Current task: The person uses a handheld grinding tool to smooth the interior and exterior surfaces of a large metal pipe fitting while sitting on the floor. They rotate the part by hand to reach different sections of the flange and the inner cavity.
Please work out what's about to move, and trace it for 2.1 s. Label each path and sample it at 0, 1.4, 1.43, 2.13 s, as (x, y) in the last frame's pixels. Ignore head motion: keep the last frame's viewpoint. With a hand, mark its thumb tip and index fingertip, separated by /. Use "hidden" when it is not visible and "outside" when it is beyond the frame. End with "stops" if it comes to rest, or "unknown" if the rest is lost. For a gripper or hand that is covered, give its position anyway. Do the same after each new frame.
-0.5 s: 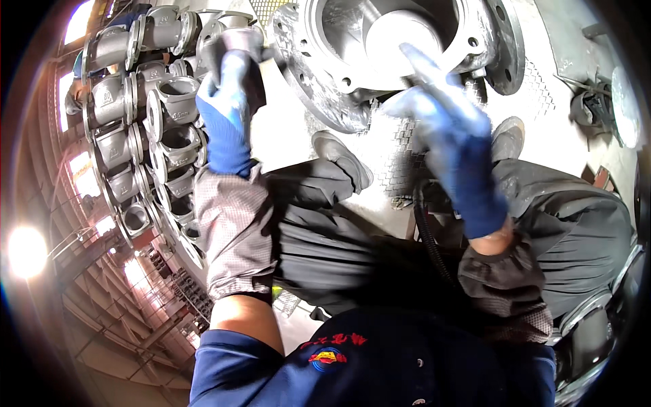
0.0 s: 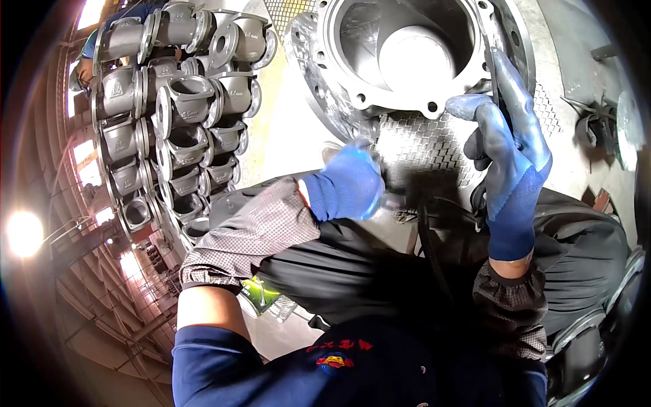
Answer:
small flat gray scraper: (384, 201) (321, 145) (320, 151) (296, 136)
slender dark metal hand tool: (494, 73) (515, 57) (512, 56) hidden
left hand: (367, 187)/(354, 174) (312, 152)/(311, 145) (312, 155)/(308, 150) (304, 145)/(303, 147)
right hand: (491, 107)/(492, 64) (512, 80)/(513, 51) (512, 83)/(512, 50) unknown

